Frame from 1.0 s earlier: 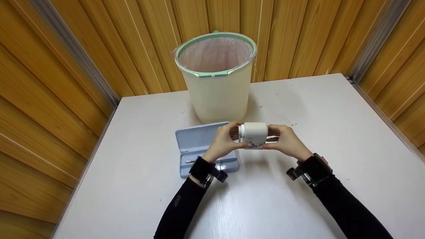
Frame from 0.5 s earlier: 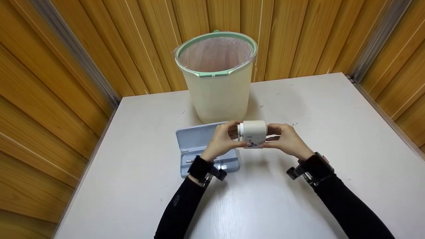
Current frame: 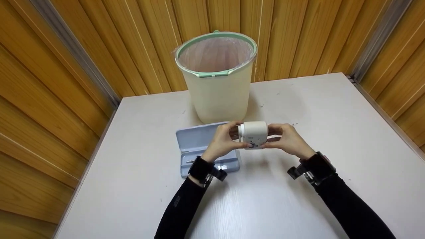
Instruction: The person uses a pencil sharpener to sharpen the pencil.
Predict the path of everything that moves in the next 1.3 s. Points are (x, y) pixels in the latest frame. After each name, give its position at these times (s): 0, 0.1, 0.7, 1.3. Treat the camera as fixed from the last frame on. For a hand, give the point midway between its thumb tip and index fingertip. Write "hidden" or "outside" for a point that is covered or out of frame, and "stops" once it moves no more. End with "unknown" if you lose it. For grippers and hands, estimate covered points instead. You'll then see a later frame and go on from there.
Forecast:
white pencil sharpener: (254, 135) (253, 135) (244, 128) (245, 129)
clear plastic shavings drawer: (264, 142) (264, 142) (267, 131) (269, 91)
left hand: (252, 138) (251, 137) (242, 132) (244, 133)
right hand: (264, 141) (265, 141) (276, 134) (280, 97)

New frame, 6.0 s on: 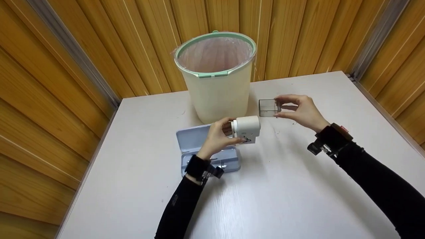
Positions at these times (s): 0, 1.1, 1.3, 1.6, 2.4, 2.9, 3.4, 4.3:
white pencil sharpener: hidden (247, 129) (248, 129) (250, 130) (252, 131) (255, 134) (259, 135) (266, 145)

